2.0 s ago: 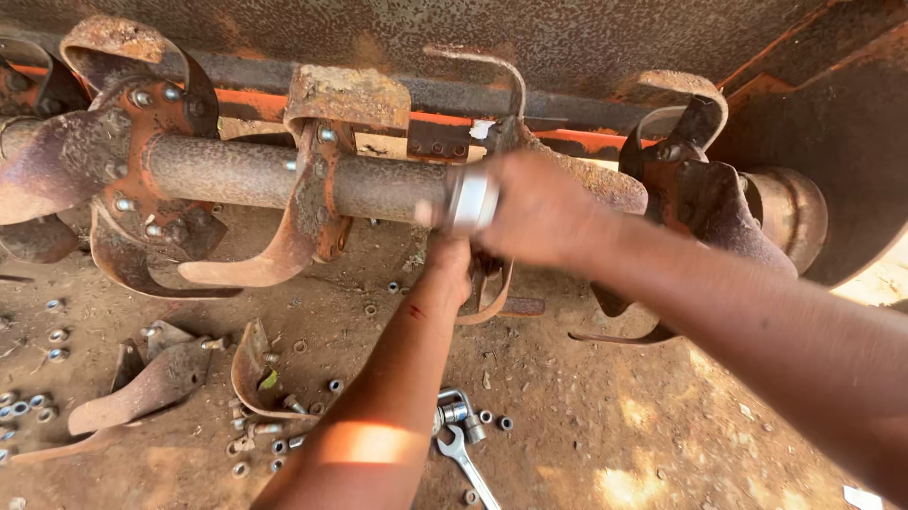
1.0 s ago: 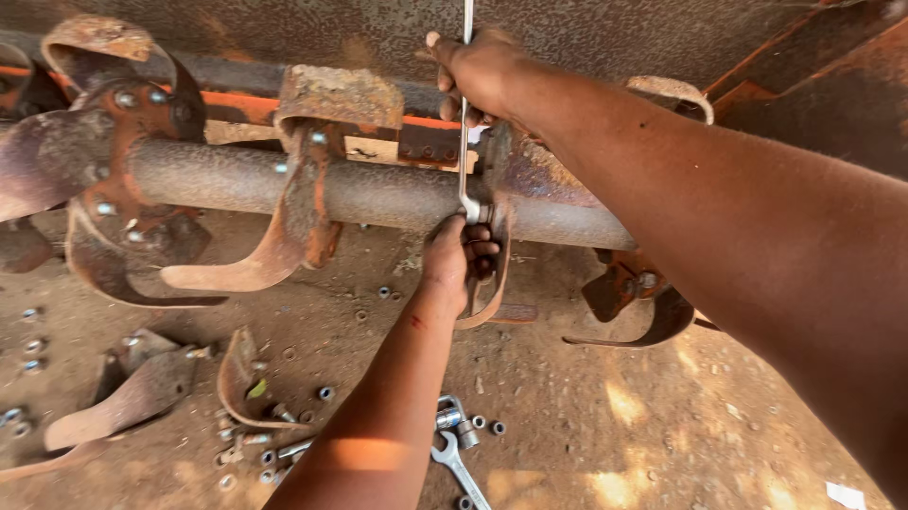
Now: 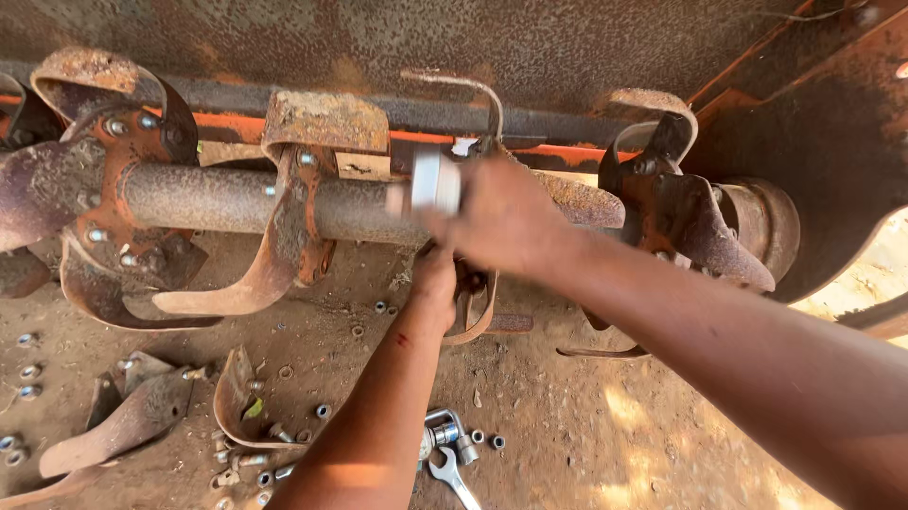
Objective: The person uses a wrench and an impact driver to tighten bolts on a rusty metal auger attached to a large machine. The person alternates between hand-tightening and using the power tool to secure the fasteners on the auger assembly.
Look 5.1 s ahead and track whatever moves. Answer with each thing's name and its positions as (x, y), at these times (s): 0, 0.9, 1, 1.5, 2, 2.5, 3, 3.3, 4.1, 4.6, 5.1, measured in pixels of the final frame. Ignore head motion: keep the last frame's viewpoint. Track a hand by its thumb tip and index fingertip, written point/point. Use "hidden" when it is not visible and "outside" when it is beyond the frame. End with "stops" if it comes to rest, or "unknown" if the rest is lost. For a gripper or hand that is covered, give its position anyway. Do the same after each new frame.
silver offset ring wrench: (440, 191) (468, 110) (452, 106) (449, 117) (426, 299) (425, 294) (474, 110) (445, 122) (429, 188) (460, 115) (464, 131)
left hand: (445, 224)/(466, 235) (463, 228)/(480, 238) (462, 227)/(479, 236) (455, 228)/(473, 237) (437, 227)/(462, 231) (428, 236)/(468, 232) (456, 233)/(472, 243) stops
right hand: (410, 219)/(450, 227) (433, 60)/(451, 117) (415, 68)/(452, 113) (406, 95)/(444, 150) (405, 315)/(431, 289) (432, 299)/(429, 270) (442, 56)/(450, 116) (405, 83)/(423, 133) (399, 230)/(417, 220) (418, 52)/(442, 111) (429, 105)/(457, 171)

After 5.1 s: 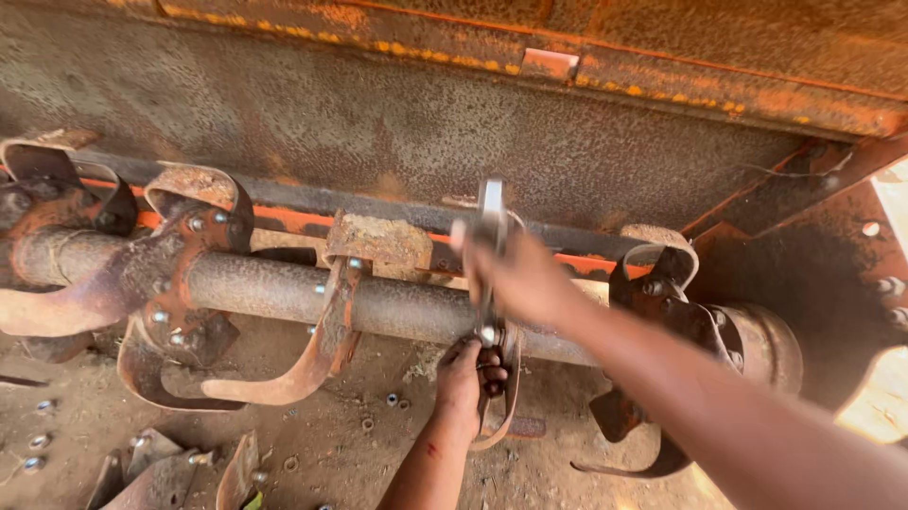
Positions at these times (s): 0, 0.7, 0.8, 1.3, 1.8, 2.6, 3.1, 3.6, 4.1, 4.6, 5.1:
silver offset ring wrench: (488, 262) (498, 243) (489, 244) (485, 247) (449, 367) (478, 241) (461, 294) (497, 244) (461, 419) (472, 432) (489, 307)
left hand: (474, 340)/(487, 347) (471, 343)/(484, 350) (470, 342)/(485, 351) (467, 339)/(480, 350) (459, 347)/(479, 348) (467, 339)/(482, 348) (471, 342)/(482, 351) (473, 343)/(487, 355) (458, 399)/(492, 352) (463, 343)/(474, 341) (474, 345)/(486, 351)
right hand: (462, 241)/(479, 293) (470, 184)/(481, 227) (471, 189)/(478, 229) (455, 203)/(471, 246) (436, 408)/(444, 386) (454, 193)/(469, 238) (438, 297)/(462, 332) (487, 181)/(489, 221) (450, 449)/(449, 436) (444, 497)/(472, 470) (472, 325)/(492, 332)

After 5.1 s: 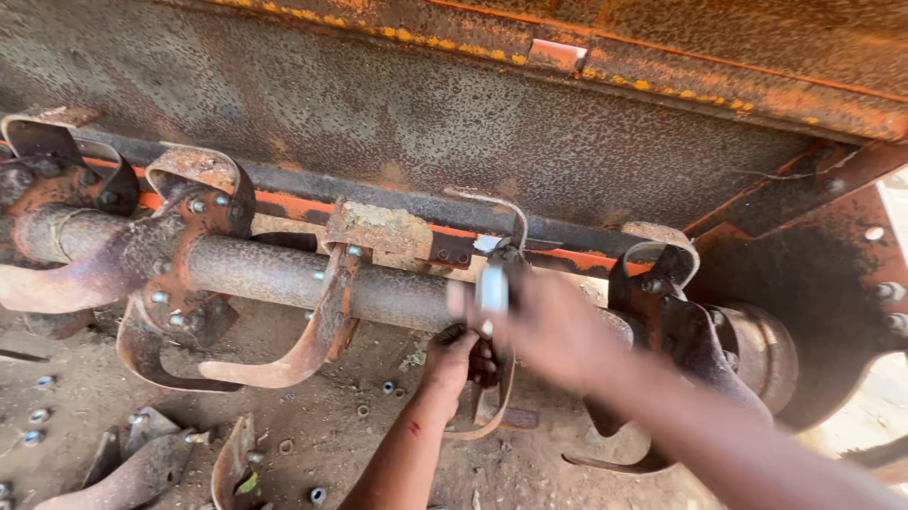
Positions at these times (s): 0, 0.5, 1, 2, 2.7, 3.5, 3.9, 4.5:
silver offset ring wrench: (491, 297) (466, 227) (473, 392) (489, 248) (491, 245) (434, 286) (472, 271) (501, 221)
right hand: (473, 315)/(494, 323) (435, 162)/(449, 211) (443, 406)/(453, 374) (473, 190)/(470, 212) (477, 198)/(477, 227) (428, 316)/(441, 310) (456, 303)/(468, 300) (498, 187)/(483, 213)

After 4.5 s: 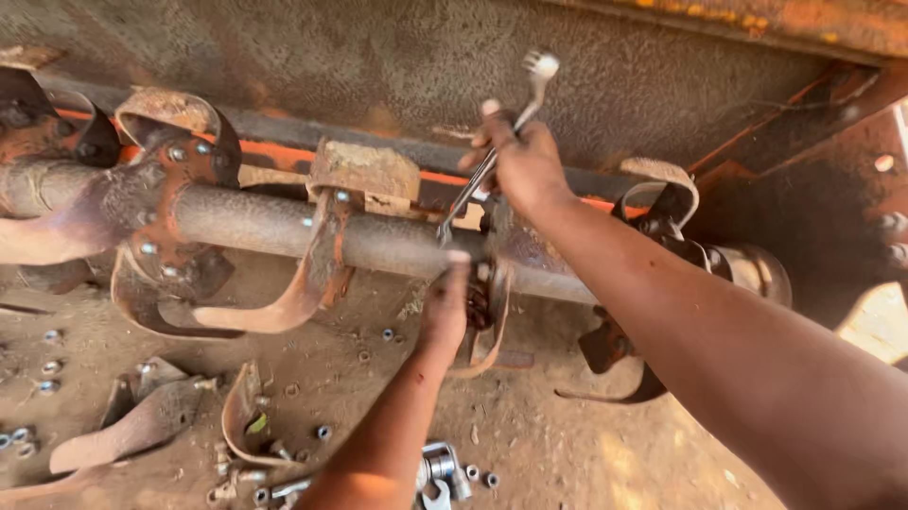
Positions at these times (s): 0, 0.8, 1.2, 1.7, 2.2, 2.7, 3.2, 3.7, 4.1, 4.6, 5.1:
silver offset ring wrench: (492, 153) (479, 177) (483, 174) (477, 181) (478, 181) (473, 182) (476, 179) stops
small steel nut: (482, 271) hidden hidden hidden hidden (482, 255) stops
left hand: (457, 261)/(476, 288) (484, 261)/(486, 276) (486, 260)/(485, 268) (483, 258)/(485, 284) (486, 262)/(488, 278) (484, 258)/(483, 279) (482, 252)/(481, 276) (483, 256)/(488, 265) (485, 261)/(483, 272) (486, 263)/(481, 288) (483, 260)/(485, 284)
right hand: (488, 115)/(473, 145) (470, 169)/(460, 188) (474, 174)/(461, 189) (471, 180)/(463, 194) (464, 178)/(461, 194) (457, 170)/(458, 196) (461, 171)/(463, 192) (462, 170)/(461, 193) (464, 169)/(465, 191) (475, 176)/(462, 196) (470, 177)/(465, 200)

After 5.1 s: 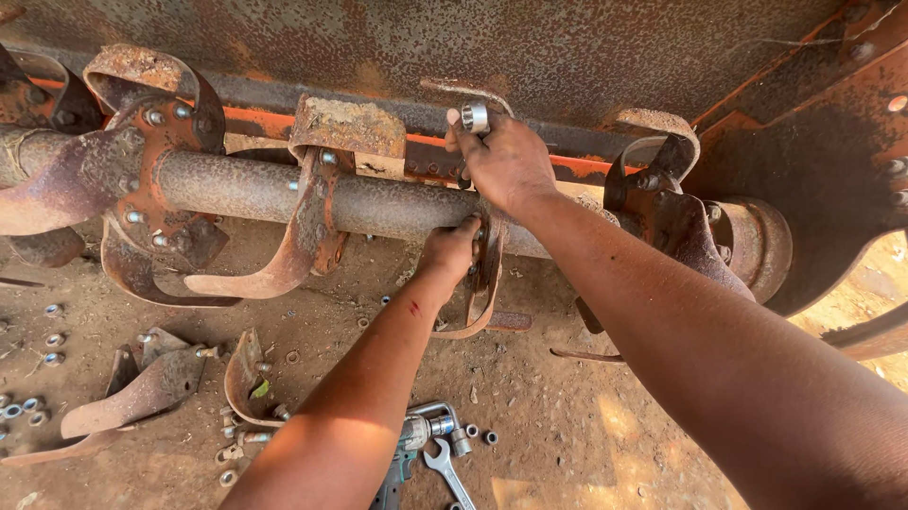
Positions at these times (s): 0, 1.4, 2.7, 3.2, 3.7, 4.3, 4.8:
silver offset ring wrench: (472, 132) (470, 136) (467, 135) (462, 138) (459, 138) stops
right hand: (459, 130)/(454, 156) (461, 135)/(454, 151) (453, 132)/(454, 152) (453, 139)/(465, 152) (451, 139)/(465, 131) (450, 140)/(461, 144) (450, 148)/(457, 125)

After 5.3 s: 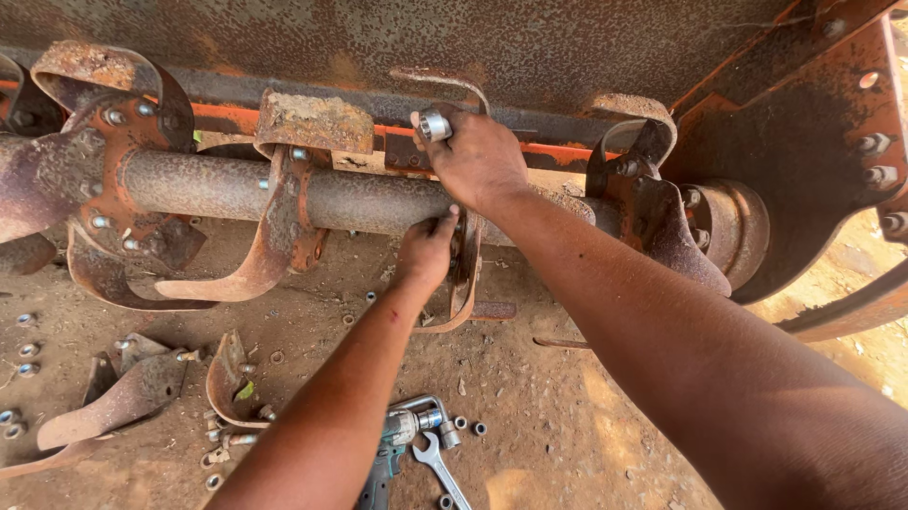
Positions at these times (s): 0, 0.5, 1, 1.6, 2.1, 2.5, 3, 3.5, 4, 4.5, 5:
silver offset ring wrench: (434, 135) (435, 141) (437, 137) (440, 138) (440, 134) (435, 137) (440, 136) (441, 137) (441, 142) (445, 127) (442, 117)
left hand: (455, 213)/(459, 234) (452, 211)/(452, 236) (454, 210)/(457, 226) (458, 220)/(462, 227) (456, 214)/(459, 226) (447, 213)/(450, 233) (461, 223)/(460, 240) (462, 219)/(465, 229) (463, 223)/(468, 223) (443, 209)/(449, 210) (459, 290)/(453, 307)
right hand: (422, 139)/(434, 112) (430, 142)/(436, 121) (428, 138)/(438, 119) (423, 141)/(432, 113) (428, 143)/(441, 130) (425, 145)/(437, 118) (427, 141)/(440, 120) (424, 141)/(431, 120) (424, 140)/(436, 117) (429, 135)/(447, 125) (428, 128)/(451, 137)

